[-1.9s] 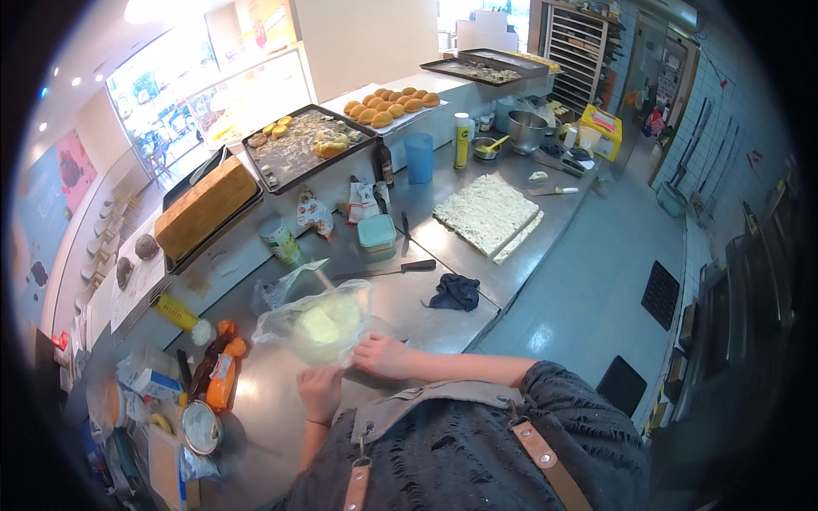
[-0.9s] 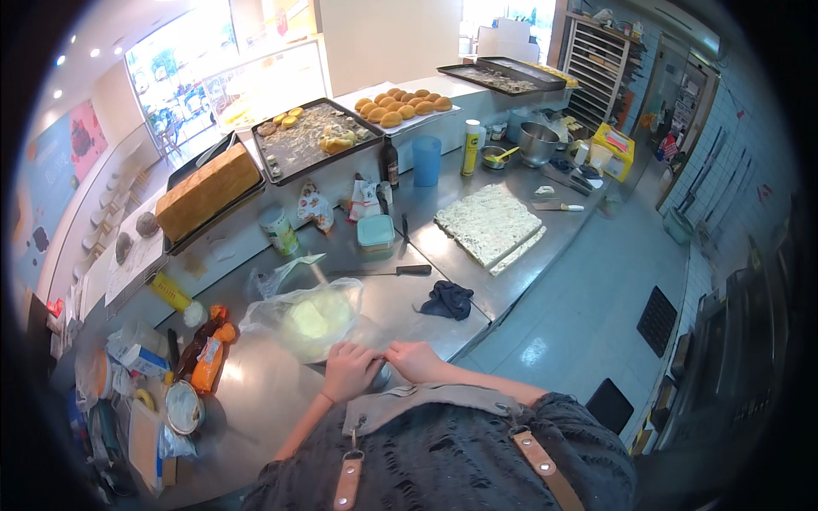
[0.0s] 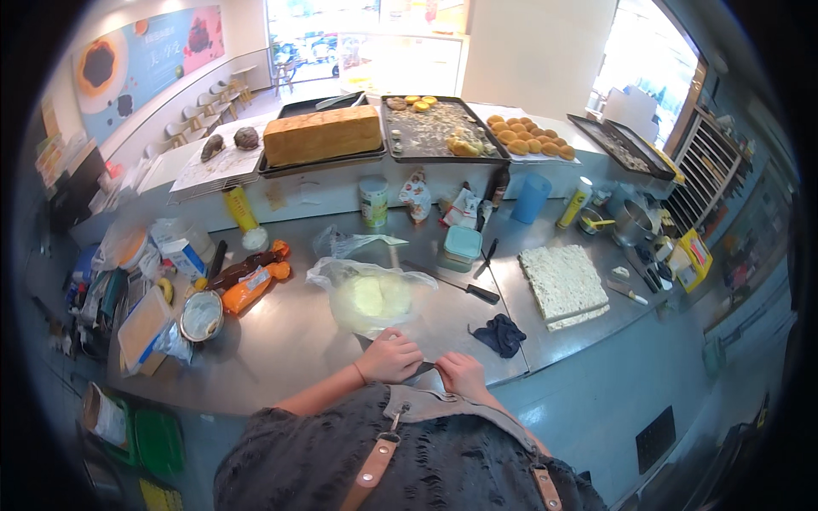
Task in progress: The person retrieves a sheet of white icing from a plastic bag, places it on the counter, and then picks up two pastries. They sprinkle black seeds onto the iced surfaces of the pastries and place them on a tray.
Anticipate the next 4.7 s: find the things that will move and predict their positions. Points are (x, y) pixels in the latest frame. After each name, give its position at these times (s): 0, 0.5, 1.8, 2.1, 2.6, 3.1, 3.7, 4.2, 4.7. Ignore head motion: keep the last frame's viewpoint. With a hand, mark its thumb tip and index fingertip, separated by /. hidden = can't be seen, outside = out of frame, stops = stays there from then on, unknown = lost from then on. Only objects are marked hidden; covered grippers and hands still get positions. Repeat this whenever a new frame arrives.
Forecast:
silver foil zip pouch: (421, 373) (421, 373) (393, 362) (392, 362) (392, 365) (410, 363) (279, 275) (292, 216) (307, 223)
left hand: (417, 361)/(415, 361) (399, 354)/(394, 353) (369, 347)/(365, 343) (374, 348)/(369, 346) (383, 352)/(384, 350) (383, 361)/(379, 358) (257, 245)/(245, 257) (280, 198)/(276, 205) (318, 302)/(303, 267)
right hand: (438, 369)/(440, 367) (443, 365)/(443, 364) (419, 358)/(421, 355) (408, 354)/(409, 350) (398, 357)/(398, 353) (435, 357)/(437, 356) (453, 306)/(448, 298) (498, 380)/(495, 362) (422, 335)/(442, 306)

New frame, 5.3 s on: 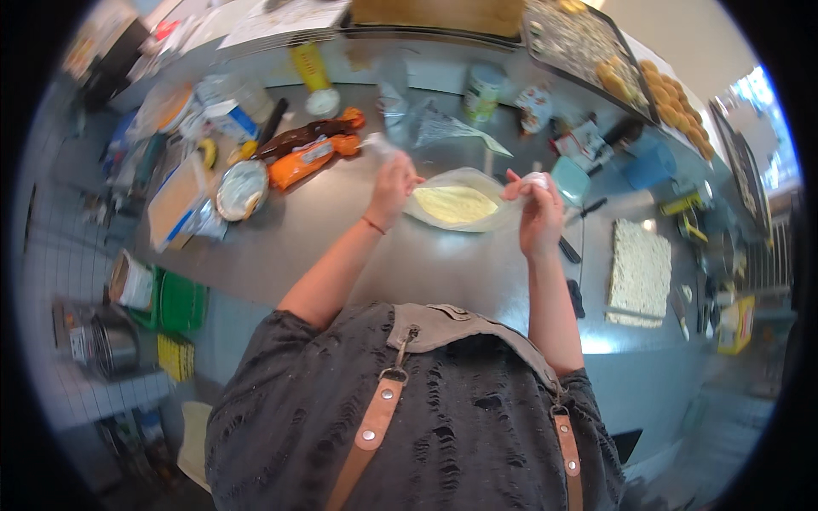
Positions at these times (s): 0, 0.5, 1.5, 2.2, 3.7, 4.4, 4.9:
clear plastic bag holding a pale yellow block: (458, 202) (414, 306) (415, 307) (421, 293) (435, 298) (415, 304) (400, 314)
left hand: (405, 158)/(415, 175) (447, 274)/(451, 275) (421, 275)/(415, 280) (347, 274)/(344, 287) (401, 261)/(420, 277) (415, 291)/(411, 283) (409, 296)/(409, 291)
right hand: (530, 185)/(521, 192) (425, 257)/(412, 240) (441, 265)/(439, 257) (484, 256)/(472, 265) (465, 263)/(469, 257) (421, 273)/(423, 273) (417, 290)/(420, 291)

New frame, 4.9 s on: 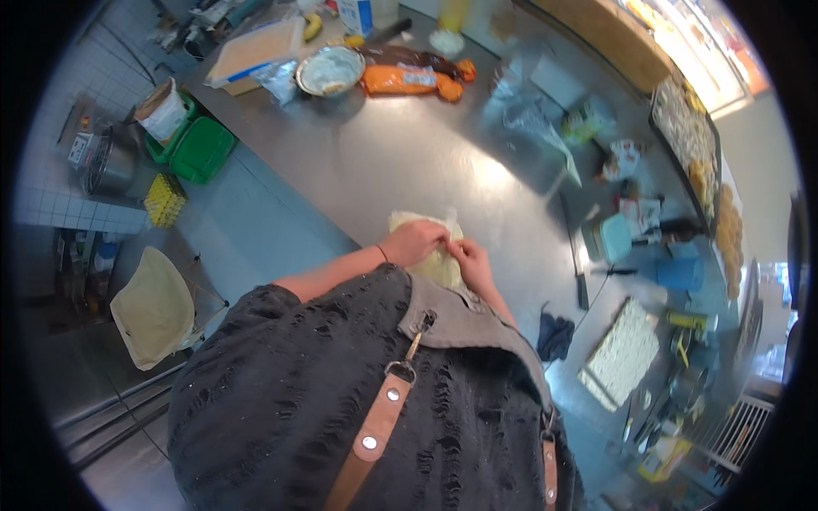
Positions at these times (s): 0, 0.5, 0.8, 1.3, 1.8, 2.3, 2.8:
clear plastic bag holding a pale yellow block: (429, 255) (440, 255) (422, 250) (370, 212) outside outside outside
left hand: (441, 246)/(444, 242) (428, 258)/(423, 255) (383, 237)/(385, 227) (229, 221)/(234, 217) (188, 181)/(191, 178) (162, 217)/(165, 219) (169, 181)/(174, 179)
right hand: (448, 245)/(448, 249) (467, 223)/(472, 224) (461, 254)/(467, 235) (450, 216)/(445, 207) outside outside (269, 21)/(272, 10)

